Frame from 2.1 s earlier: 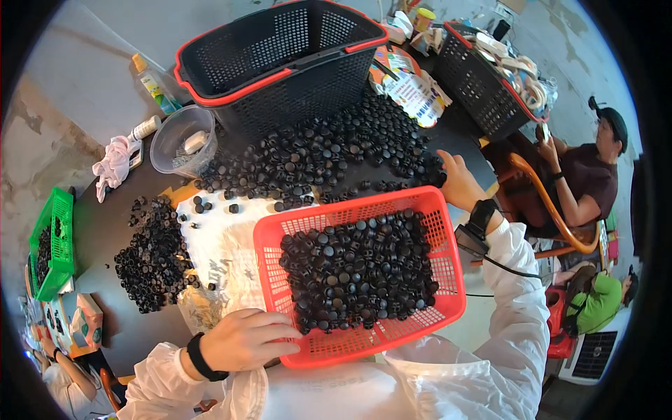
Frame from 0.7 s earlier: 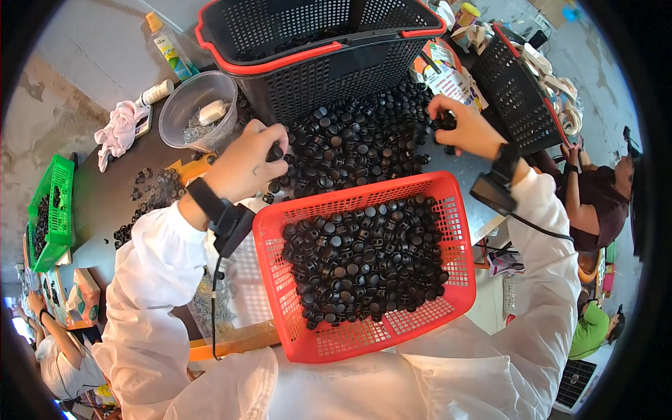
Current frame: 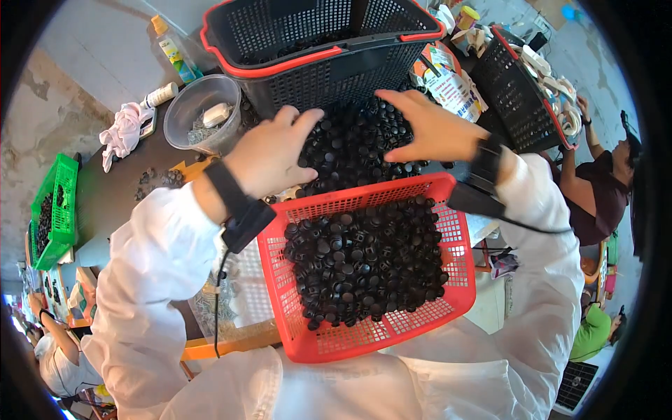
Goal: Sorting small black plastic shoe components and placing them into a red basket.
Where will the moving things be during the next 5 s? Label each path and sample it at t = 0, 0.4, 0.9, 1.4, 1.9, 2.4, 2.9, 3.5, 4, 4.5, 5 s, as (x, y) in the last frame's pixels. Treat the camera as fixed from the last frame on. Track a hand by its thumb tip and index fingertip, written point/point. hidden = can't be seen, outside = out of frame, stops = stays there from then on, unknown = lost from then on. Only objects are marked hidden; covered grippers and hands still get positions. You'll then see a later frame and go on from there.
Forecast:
handful of black plastic caps: hidden (347, 137) (350, 132) (363, 115) (372, 250) hidden hidden hidden hidden hidden hidden
handful of black plastic caps: hidden hidden hidden hidden hidden hidden hidden (359, 119) (379, 95) (365, 240) hidden
left hand: (312, 175)/(318, 114) (328, 177)/(338, 108) (331, 164)/(341, 114) (348, 143)/(354, 94) (353, 291)/(365, 230) (310, 173)/(311, 117) (342, 176)/(341, 103) (358, 151)/(342, 106) (370, 126)/(355, 79) (360, 284)/(356, 218) (296, 272)/(317, 229)
right hand: (395, 156)/(384, 96) (361, 164)/(346, 103) (355, 153)/(340, 115) (363, 149)/(347, 103) (376, 265)/(360, 211) (441, 149)/(435, 95) (410, 149)/(399, 96) (361, 151)/(356, 105) (375, 135)/(364, 87) (378, 253)/(356, 190) (424, 201)/(398, 162)

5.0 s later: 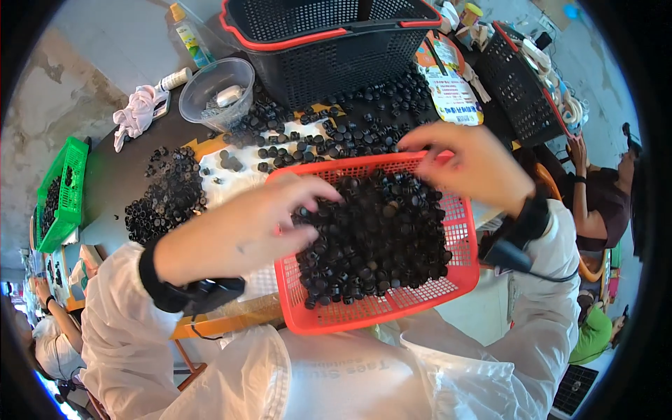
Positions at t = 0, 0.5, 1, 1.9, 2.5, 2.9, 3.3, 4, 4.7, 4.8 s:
handful of black plastic caps: hidden hidden (349, 137) (350, 128) (332, 113) (353, 104) (381, 220) hidden hidden hidden
left hand: (305, 238)/(328, 198) (247, 191)/(240, 124) (289, 176)/(292, 112) (341, 158)/(340, 108) (328, 141)/(326, 97) (335, 145)/(337, 88) (361, 256)/(357, 190) (281, 162)/(273, 110) (315, 156)/(315, 100) (319, 153)/(318, 97)
right hand: (432, 177)/(407, 140) (451, 166)/(454, 117) (416, 162)/(398, 108) (355, 156)/(346, 107) (332, 143)/(334, 108) (355, 149)/(350, 99) (385, 247)/(382, 188) (423, 134)/(418, 80) (376, 143)/(370, 92) (365, 146)/(357, 93)

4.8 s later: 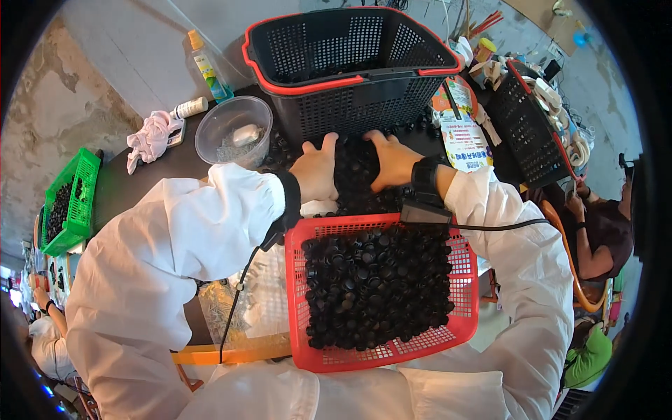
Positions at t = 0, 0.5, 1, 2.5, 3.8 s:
red plastic basket: (380, 291) (380, 291) (380, 291) (385, 289) (407, 314)
handful of black plastic caps: (355, 166) (348, 163) (344, 144) hidden hidden
left hand: (329, 197)/(330, 140) (343, 189)/(335, 154) (338, 157)/(331, 134) (305, 303)/(307, 275) (368, 336)/(374, 322)
right hand: (374, 192)/(368, 136) (358, 189)/(353, 141) (353, 173)/(352, 135) (462, 315)/(456, 308) (495, 297)/(501, 277)

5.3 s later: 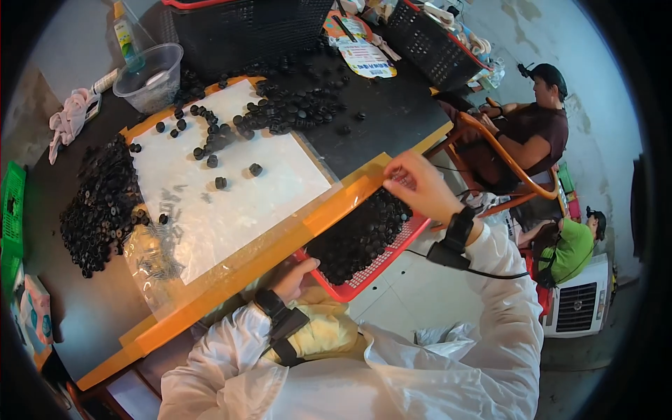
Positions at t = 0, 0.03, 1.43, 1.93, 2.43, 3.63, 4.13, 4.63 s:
red plastic basket: (359, 229) (361, 230) (347, 243) (343, 248) (340, 248) (343, 244) (336, 250) (338, 251)
handful of black plastic caps: hidden hidden hidden hidden hidden (295, 148) (343, 208) hidden
left hand: (313, 260)/(310, 255) (311, 261)/(310, 255) (301, 277)/(302, 269) (296, 277)/(296, 266) (298, 276)/(295, 270) (293, 276)/(296, 264) (288, 274)/(294, 270) (288, 285)/(286, 280)
right hand: (384, 184)/(385, 168) (384, 178)/(384, 162) (372, 164)/(364, 129) (382, 183)/(365, 162) (354, 196)/(335, 174) (296, 163)/(284, 147) (341, 225)/(329, 212) (380, 104)/(370, 88)

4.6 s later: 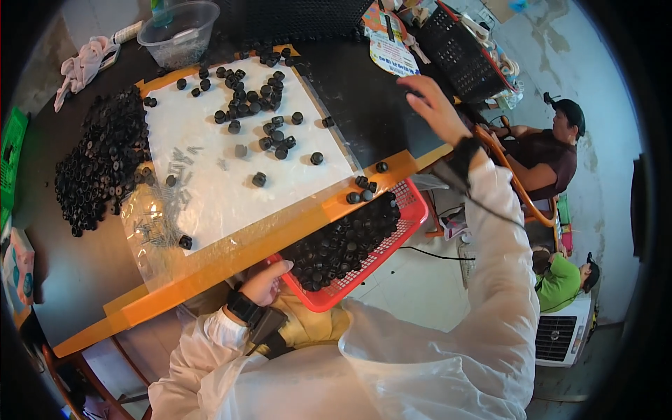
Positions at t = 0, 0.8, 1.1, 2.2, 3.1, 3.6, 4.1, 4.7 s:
left hand: (286, 265)/(284, 260) (291, 261)/(291, 254) (291, 262)/(292, 256) (296, 260)/(309, 250) (290, 262)/(298, 250) (294, 261)/(300, 248) (295, 253)/(298, 249) (293, 254)/(297, 246)
right hand: (409, 100)/(402, 83) (383, 114)/(367, 105) (364, 194)/(351, 177) (254, 176)/(244, 164) (344, 209)/(340, 201) (335, 109)/(342, 91) (355, 191)/(358, 177) (326, 119)/(339, 102)

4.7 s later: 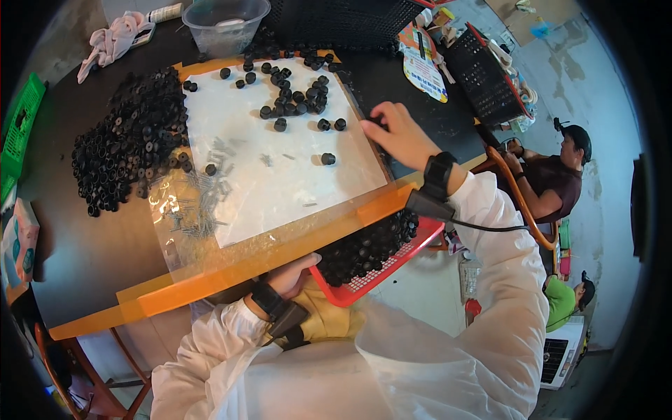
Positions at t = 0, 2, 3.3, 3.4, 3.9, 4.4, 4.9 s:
clear plastic bowl: (226, 27) (232, 19) (210, 16) stops
handful of black plastic caps: hidden hidden (251, 52) (240, 58) (215, 65) (236, 65) (303, 95)
right hand: (363, 129)/(374, 114) (282, 33)/(276, 25) (237, 69)/(247, 53) (222, 76)/(236, 58) (211, 87)/(201, 53) (230, 78)/(229, 71) (296, 106)/(292, 98)

